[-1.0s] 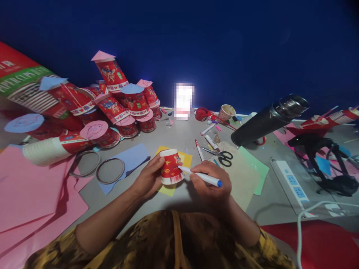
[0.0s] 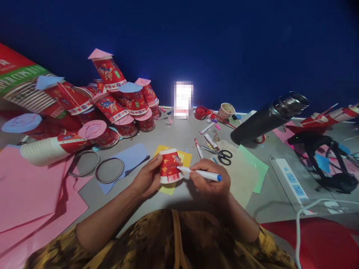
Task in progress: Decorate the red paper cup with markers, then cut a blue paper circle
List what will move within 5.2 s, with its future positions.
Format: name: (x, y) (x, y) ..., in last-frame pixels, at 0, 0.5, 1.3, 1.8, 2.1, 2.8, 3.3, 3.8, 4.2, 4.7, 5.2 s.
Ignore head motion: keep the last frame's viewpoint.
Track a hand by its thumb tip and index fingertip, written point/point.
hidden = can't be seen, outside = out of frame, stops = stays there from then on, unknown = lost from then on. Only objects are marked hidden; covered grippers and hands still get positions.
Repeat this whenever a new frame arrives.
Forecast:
red paper cup: (170, 166) (169, 166) (169, 168) (169, 167) (169, 168) (169, 168) (168, 169) (169, 169) (170, 168) (168, 165) (163, 160)
white marker with blue end: (200, 173) (201, 177) (195, 177) (198, 177) (198, 176) (193, 184) (191, 185) (193, 180) (200, 174) (204, 173) (207, 144)
left hand: (165, 155)/(173, 153) (164, 155)/(173, 154) (167, 158)/(173, 156) (166, 157)/(173, 155) (166, 157)/(173, 156) (167, 158)/(174, 156) (169, 159)/(172, 156) (170, 159)/(173, 157) (170, 158)/(174, 158) (164, 153)/(175, 156) (158, 147)/(171, 150)
right hand: (194, 169)/(191, 174) (194, 174)/(192, 181) (189, 173)/(184, 178) (192, 172)/(188, 178) (192, 171)/(188, 176) (185, 181)/(181, 185) (183, 184)/(181, 190) (185, 177)/(182, 181) (192, 171)/(189, 174) (197, 171)/(196, 172) (204, 149)/(203, 142)

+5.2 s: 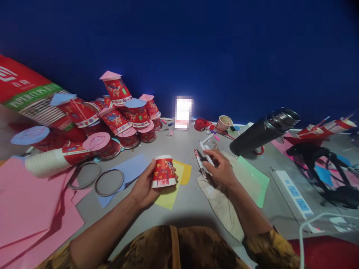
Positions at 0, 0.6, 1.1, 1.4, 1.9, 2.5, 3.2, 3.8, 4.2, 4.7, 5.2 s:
red paper cup: (164, 172) (164, 174) (165, 174) (166, 175) (164, 177) (162, 172) (164, 168) (168, 177) (176, 173) (178, 171) (174, 166)
white marker with blue end: (207, 155) (188, 177) (190, 179) (192, 180) (198, 176) (209, 160) hidden hidden (216, 191) (216, 191) hidden
white marker with red tip: (199, 161) (199, 161) (199, 161) (199, 161) (199, 161) (199, 161) (199, 161) (204, 166) (195, 170) (200, 172) (210, 161)
left hand: (158, 159)/(171, 161) (160, 160)/(171, 165) (161, 161)/(173, 167) (162, 162)/(173, 167) (163, 163)/(173, 168) (158, 160)/(171, 161) (160, 160)/(164, 150) (166, 184)/(170, 157) (181, 193)/(176, 157) (176, 186)/(175, 158) (176, 178)/(177, 151)
right hand: (204, 161)/(203, 153) (191, 182)/(187, 185) (188, 185)/(185, 188) (188, 186)/(186, 191) (195, 178)/(190, 176) (205, 163)/(208, 164) (196, 172)/(194, 158) (199, 168)/(195, 161) (188, 180)/(191, 179) (196, 177)/(192, 173) (210, 153)/(210, 151)

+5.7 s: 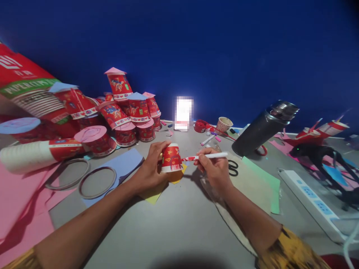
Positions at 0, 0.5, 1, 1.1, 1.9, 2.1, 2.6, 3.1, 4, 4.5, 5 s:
white marker with red tip: (205, 157) (200, 165) (199, 168) (200, 168) (200, 166) (202, 165) (202, 164) (200, 166) (200, 169) (200, 173) (204, 165)
right hand: (197, 154)/(198, 157) (189, 166)/(189, 169) (188, 167)/(188, 173) (188, 167)/(188, 173) (188, 167)/(188, 172) (190, 165)/(190, 170) (191, 164)/(192, 169) (188, 167)/(188, 171) (187, 169)/(186, 171) (188, 172)/(187, 176) (191, 167)/(191, 170)

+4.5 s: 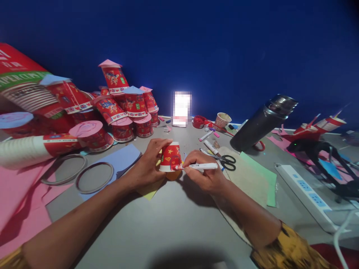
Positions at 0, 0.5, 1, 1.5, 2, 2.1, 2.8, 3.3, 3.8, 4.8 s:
white marker with red tip: (197, 167) (201, 160) (201, 159) (198, 160) (205, 151) (206, 148) (202, 155) (200, 165) stops
left hand: (168, 168)/(173, 142) (170, 168)/(171, 142) (170, 168)/(170, 142) (169, 168)/(172, 144) (171, 168)/(169, 141) (172, 167)/(167, 140) (170, 167)/(164, 140) (169, 169)/(167, 142) (167, 170)/(171, 143) (169, 170)/(171, 142)
right hand: (185, 167)/(184, 170) (188, 162)/(188, 165) (187, 160)/(188, 164) (186, 161)/(185, 165) (193, 151)/(191, 152) (196, 147)/(193, 147) (193, 152)/(191, 154) (188, 163)/(187, 164) (188, 163)/(186, 165) (191, 163)/(189, 166)

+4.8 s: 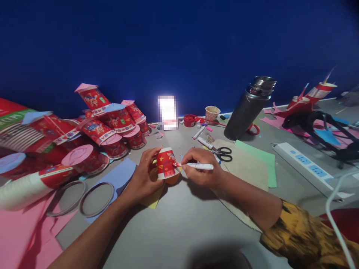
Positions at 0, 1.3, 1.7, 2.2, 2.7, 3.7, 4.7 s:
red paper cup: (167, 164) (167, 165) (168, 165) (164, 158) (160, 155) (161, 157) (164, 157)
white marker with red tip: (194, 166) (192, 167) (192, 169) (194, 146) (192, 157) stops
left hand: (167, 176)/(163, 149) (168, 176)/(164, 150) (170, 177)/(165, 150) (167, 171)/(156, 147) (162, 168)/(150, 145) (161, 170)/(152, 145) (165, 173)/(156, 147)
right hand: (183, 165)/(182, 169) (182, 167)/(181, 170) (180, 169)/(181, 172) (192, 147)/(186, 141) (193, 159)/(185, 155) (199, 149)/(194, 151) (194, 154)/(191, 157)

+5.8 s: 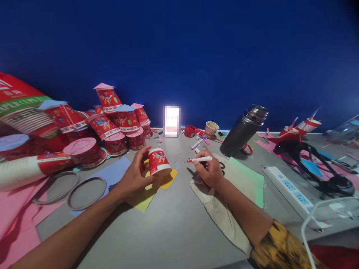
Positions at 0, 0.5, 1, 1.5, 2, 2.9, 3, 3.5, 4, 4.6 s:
red paper cup: (159, 162) (160, 166) (160, 166) (159, 167) (159, 167) (159, 167) (159, 167) (159, 168) (176, 164) (188, 159)
white marker with red tip: (200, 160) (190, 174) (217, 135) (198, 120) (197, 121) (196, 123) (196, 123) (197, 123) (204, 117) (213, 137)
left hand: (159, 174)/(153, 149) (163, 178)/(157, 153) (162, 179)/(156, 152) (161, 176)/(155, 153) (161, 175)/(155, 153) (161, 174)/(156, 153) (161, 175)/(155, 152) (160, 179)/(156, 153) (157, 168)/(154, 150) (191, 163)/(185, 144)
right hand: (193, 160)/(194, 161) (182, 175)/(183, 173) (209, 133)/(210, 136) (193, 121)/(194, 124) (193, 121)/(192, 123) (193, 124)/(192, 124) (193, 123)/(192, 125) (194, 124)/(194, 125) (201, 109)/(203, 117) (208, 130)/(207, 133)

